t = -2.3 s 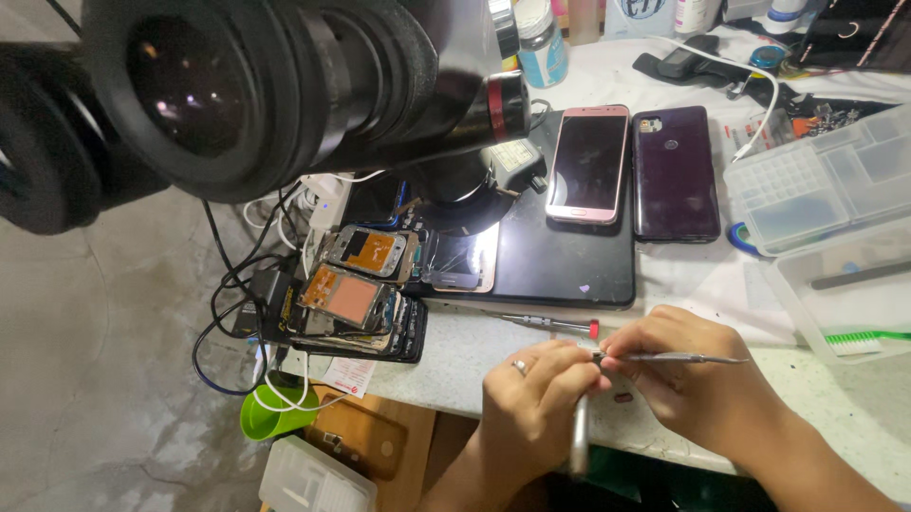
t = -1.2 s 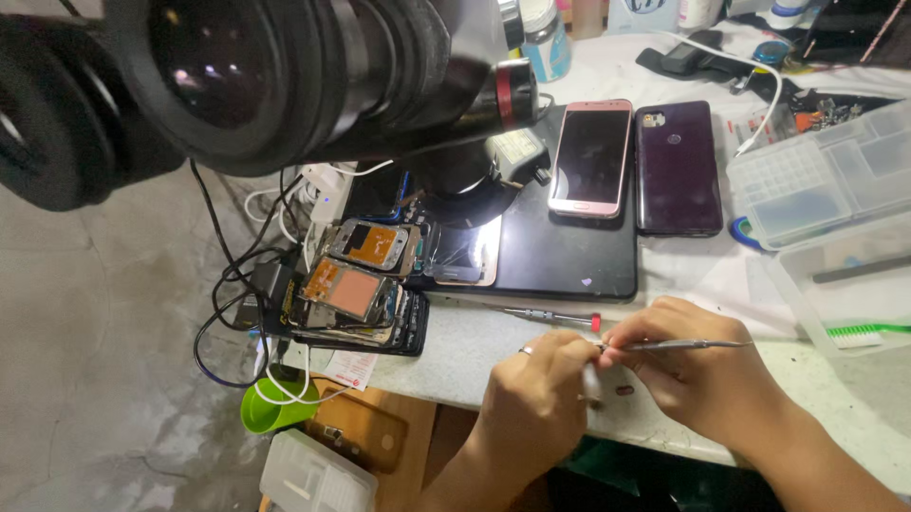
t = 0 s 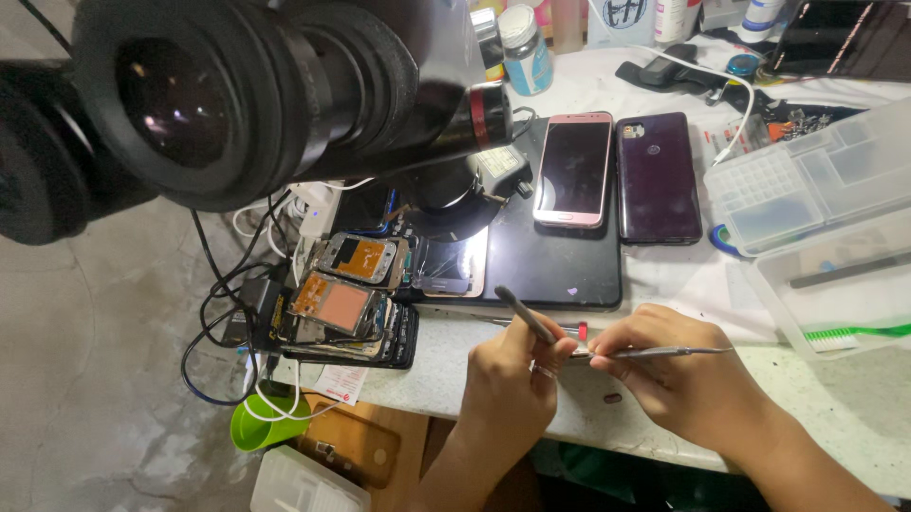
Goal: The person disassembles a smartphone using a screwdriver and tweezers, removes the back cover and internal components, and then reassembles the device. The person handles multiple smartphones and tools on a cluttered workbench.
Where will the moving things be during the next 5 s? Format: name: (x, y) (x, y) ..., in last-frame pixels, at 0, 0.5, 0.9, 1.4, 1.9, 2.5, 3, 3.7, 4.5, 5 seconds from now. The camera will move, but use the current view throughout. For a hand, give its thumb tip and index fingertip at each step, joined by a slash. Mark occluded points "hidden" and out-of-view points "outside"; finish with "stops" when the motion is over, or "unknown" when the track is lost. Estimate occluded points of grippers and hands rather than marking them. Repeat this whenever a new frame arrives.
grey metal precision screwdriver: (531, 320) (500, 368) (502, 387) (519, 427) (603, 409) (636, 351) (558, 327) (493, 333) (513, 373) (516, 358)
thin silver blade pry tool: (658, 351) (659, 342) (660, 342) (652, 344) (649, 351) (690, 356) (655, 344) stops
left hand: (569, 338)/(557, 334) (554, 359)/(546, 351) (555, 366)/(544, 359) (572, 385)/(552, 372) (578, 376)/(579, 366) (589, 362)/(589, 360) (571, 346)/(561, 338) (547, 341)/(543, 337) (569, 360)/(558, 351) (564, 353)/(554, 345)

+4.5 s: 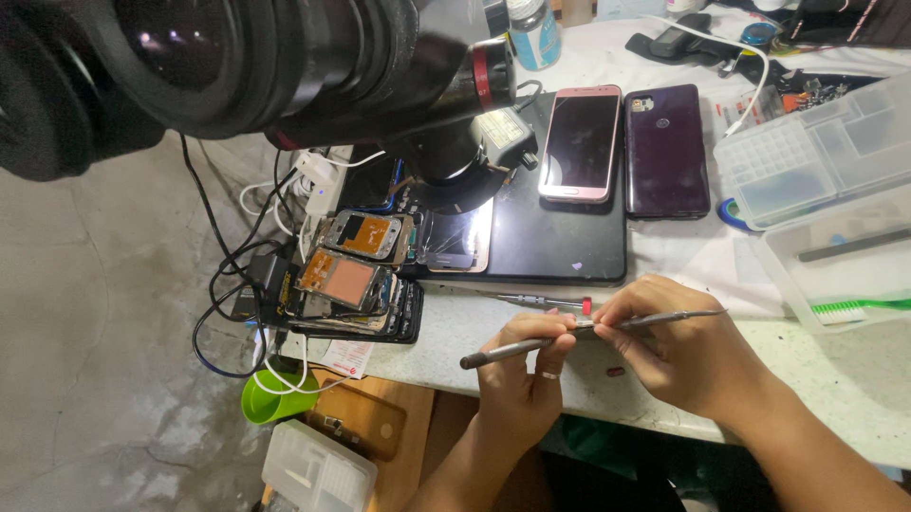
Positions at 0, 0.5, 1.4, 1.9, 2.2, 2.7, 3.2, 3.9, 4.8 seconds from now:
grey metal precision screwdriver: (517, 348) (521, 335) (511, 336) (508, 328) (508, 325) (511, 329) (553, 333) (522, 301) (518, 316)
thin silver blade pry tool: (662, 317) (663, 322) (682, 328) (706, 305) (704, 306) (703, 310) (703, 335) (702, 328) hidden
silver smartphone body: (585, 329) (586, 331) (596, 331) (610, 327) (607, 327) (608, 329) (611, 331) (607, 327) (629, 324)
left hand: (573, 336)/(562, 327) (568, 330)/(558, 322) (570, 329)/(563, 322) (568, 322)/(558, 318) (567, 320)/(559, 315) (570, 322)/(561, 317) (594, 326)/(582, 318) (578, 309)/(574, 309) (579, 312)/(573, 305)
right hand: (606, 331)/(613, 323) (603, 332)/(613, 324) (621, 336)/(625, 328) (644, 317)/(641, 313) (636, 322)/(640, 321) (629, 325)/(633, 322) (629, 340)/(631, 329) (631, 337)/(634, 331) (679, 473)/(676, 457)

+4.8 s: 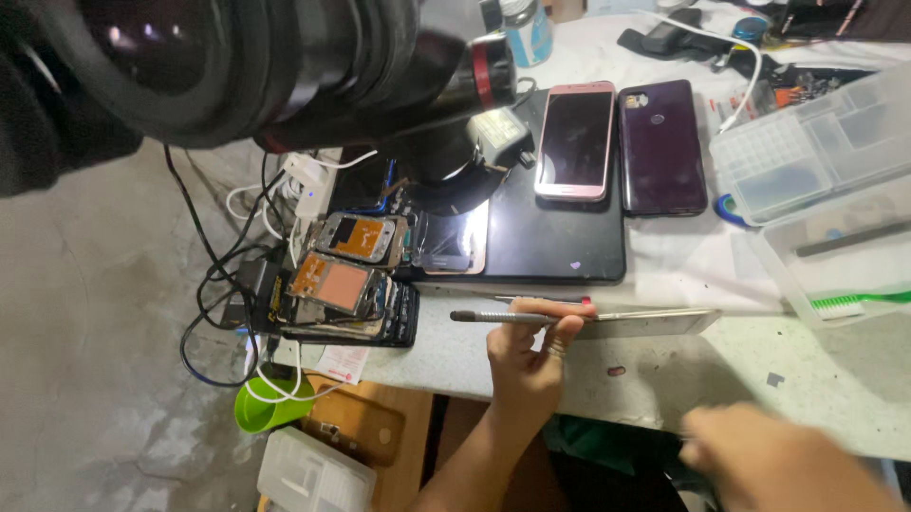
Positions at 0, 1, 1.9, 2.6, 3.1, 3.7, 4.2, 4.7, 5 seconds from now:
grey metal precision screwdriver: (515, 317) (519, 314) (528, 309) (508, 370) (517, 398) (602, 376) (566, 265) (522, 283) (483, 337)
thin silver blade pry tool: hidden (705, 338) (664, 315) (674, 319) (674, 320) (676, 324) (675, 324) (675, 319) (669, 311)
silver smartphone body: (626, 323) (609, 325) (596, 329) (589, 327) (591, 327) (597, 326) (592, 326) stops
left hand: (577, 312)/(570, 305) (582, 314)/(572, 308) (583, 313)/(572, 313) (558, 349)/(545, 339) (573, 361)/(552, 346) (589, 344)/(581, 339) (581, 306)/(564, 298) (570, 310)/(557, 307) (556, 319)/(547, 314)
right hand: (678, 469)/(675, 453) (627, 336)/(633, 325) (608, 331)/(621, 321) (614, 333)/(629, 320) (610, 332)/(628, 319) (616, 332)/(631, 320) (611, 330)/(627, 321) (615, 332)/(629, 320) (609, 324)/(622, 314)

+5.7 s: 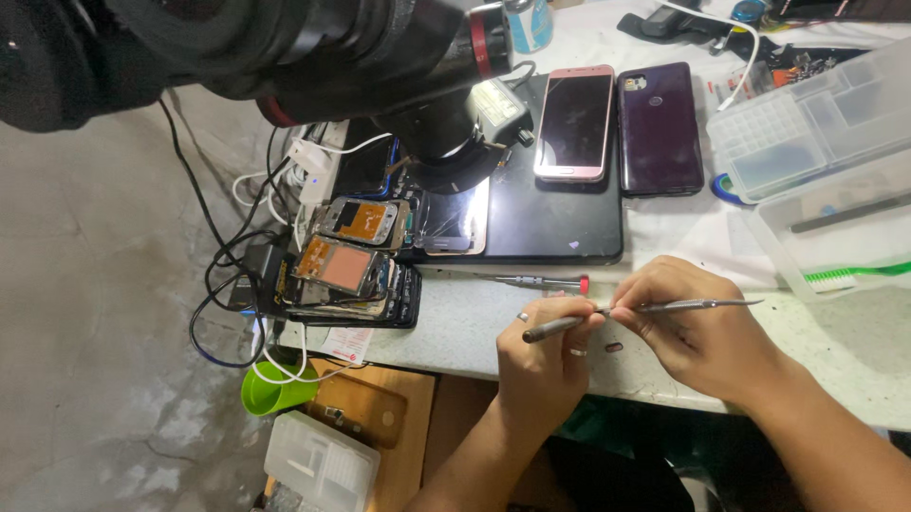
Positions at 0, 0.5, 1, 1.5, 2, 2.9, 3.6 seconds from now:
grey metal precision screwdriver: (557, 326) (555, 308) (513, 288) (545, 317) (553, 312) (535, 324) (567, 396)
thin silver blade pry tool: (683, 304) (680, 292) (693, 266) (703, 279) (709, 278) (721, 287) (721, 301)
silver smartphone body: (604, 311) (602, 304) (604, 298) (617, 294) stops
left hand: (599, 309)/(586, 305) (595, 297)/(586, 292) (564, 281)/(559, 277) (604, 300)/(595, 290) (605, 296)/(600, 288) (592, 301)/(586, 292) (614, 331)/(602, 328)
right hand: (617, 316)/(629, 310) (619, 309)/(625, 293) (622, 287)/(629, 284) (636, 286)/(642, 284) (637, 289)/(641, 287) (651, 291)/(653, 286) (648, 293)/(652, 292)

